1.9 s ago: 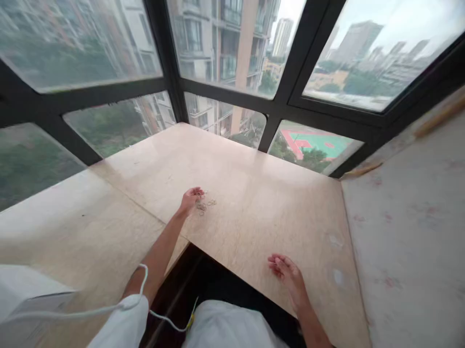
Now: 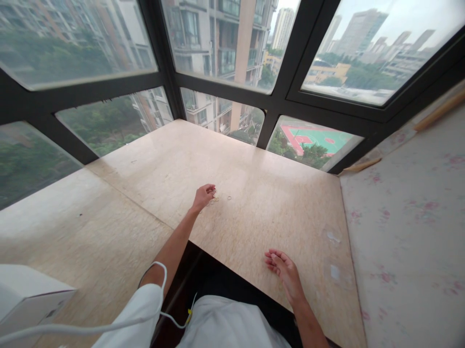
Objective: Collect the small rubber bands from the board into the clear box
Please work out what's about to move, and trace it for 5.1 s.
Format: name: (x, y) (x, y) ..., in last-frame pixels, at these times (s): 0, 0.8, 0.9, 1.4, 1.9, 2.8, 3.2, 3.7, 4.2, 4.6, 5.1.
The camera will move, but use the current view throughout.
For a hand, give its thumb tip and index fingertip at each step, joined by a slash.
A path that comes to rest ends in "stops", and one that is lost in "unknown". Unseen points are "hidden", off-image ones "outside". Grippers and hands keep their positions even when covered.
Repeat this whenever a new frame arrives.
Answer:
left hand: (214, 192)/(216, 187) (205, 207)/(197, 206) (207, 209)/(201, 204) (207, 199)/(203, 188) (215, 196)/(218, 197) (204, 198)/(206, 190) (234, 198)/(226, 192) (214, 198)/(220, 195) (215, 203)/(214, 201) (228, 198)/(228, 190) (220, 190)/(220, 189)

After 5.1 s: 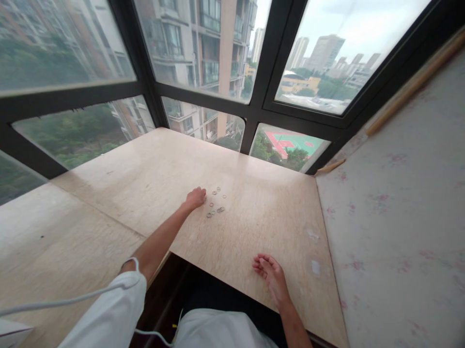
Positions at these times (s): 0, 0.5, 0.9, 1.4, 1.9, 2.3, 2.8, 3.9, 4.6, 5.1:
left hand: (205, 197)/(205, 197) (210, 218)/(210, 213) (208, 213)/(209, 214) (205, 207)/(205, 208) (196, 205)/(197, 207) (192, 209)/(193, 204) (191, 206)/(191, 202) (220, 212)/(221, 205) (214, 201)/(216, 199) (213, 198)/(210, 197)

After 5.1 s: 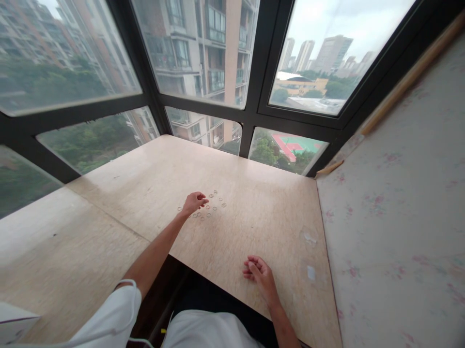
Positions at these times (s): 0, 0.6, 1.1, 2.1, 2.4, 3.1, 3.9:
left hand: (208, 201)/(205, 199) (201, 206)/(200, 203) (202, 198)/(204, 192) (206, 189)/(207, 191) (209, 194)/(209, 192) (213, 192)/(215, 191) (206, 190)/(206, 189)

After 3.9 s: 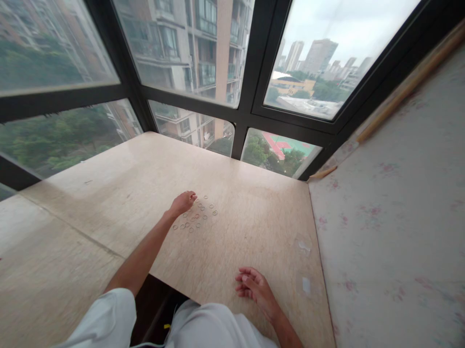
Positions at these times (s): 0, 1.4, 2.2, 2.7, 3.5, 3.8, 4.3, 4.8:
left hand: (195, 197)/(195, 196) (176, 215)/(174, 213) (196, 211)/(196, 208) (228, 243)/(230, 236) (209, 254)/(211, 252) (189, 234)/(188, 234) (214, 228)/(219, 217) (221, 230)/(226, 225)

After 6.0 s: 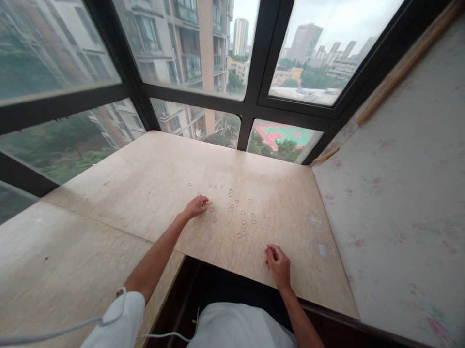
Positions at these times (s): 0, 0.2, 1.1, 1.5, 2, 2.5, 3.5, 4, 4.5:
left hand: (205, 207)/(209, 203) (218, 206)/(222, 200) (242, 226)/(244, 223) (247, 218)/(249, 211) (241, 221)/(243, 214) (234, 217)/(235, 217) (244, 247)/(236, 260) (240, 244)/(235, 258) (239, 244)/(234, 257)
right hand: (269, 249)/(267, 247) (269, 249)/(267, 247) (269, 248)/(266, 246) (270, 249)/(267, 246) (269, 249)/(267, 246) (269, 249)/(267, 246) (272, 252)/(267, 248) (272, 254)/(266, 250) (269, 234)/(264, 229)

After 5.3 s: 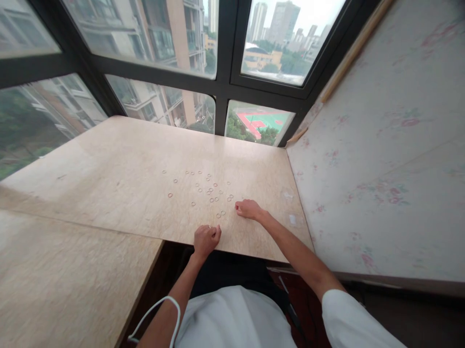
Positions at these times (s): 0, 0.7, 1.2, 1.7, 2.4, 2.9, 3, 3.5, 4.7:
small dark rubber band: (235, 208) (264, 213) (295, 218) hidden hidden hidden hidden hidden hidden
small green rubber band: (222, 213) (222, 213) (222, 213) (222, 213) (222, 211) (222, 210) (222, 211) (232, 210) (289, 212)
left hand: (218, 227)/(214, 240) (220, 227)/(214, 240) (227, 230)/(220, 243) (249, 236)/(243, 247) (223, 215)/(222, 212) (221, 211)/(222, 214) (221, 212)/(221, 214) (235, 207)/(230, 212) (289, 210)/(288, 211)
right hand: (238, 211)/(237, 211) (264, 215)/(262, 217) (293, 220)/(293, 222) (297, 212)/(294, 212) (282, 231)/(278, 231) stops

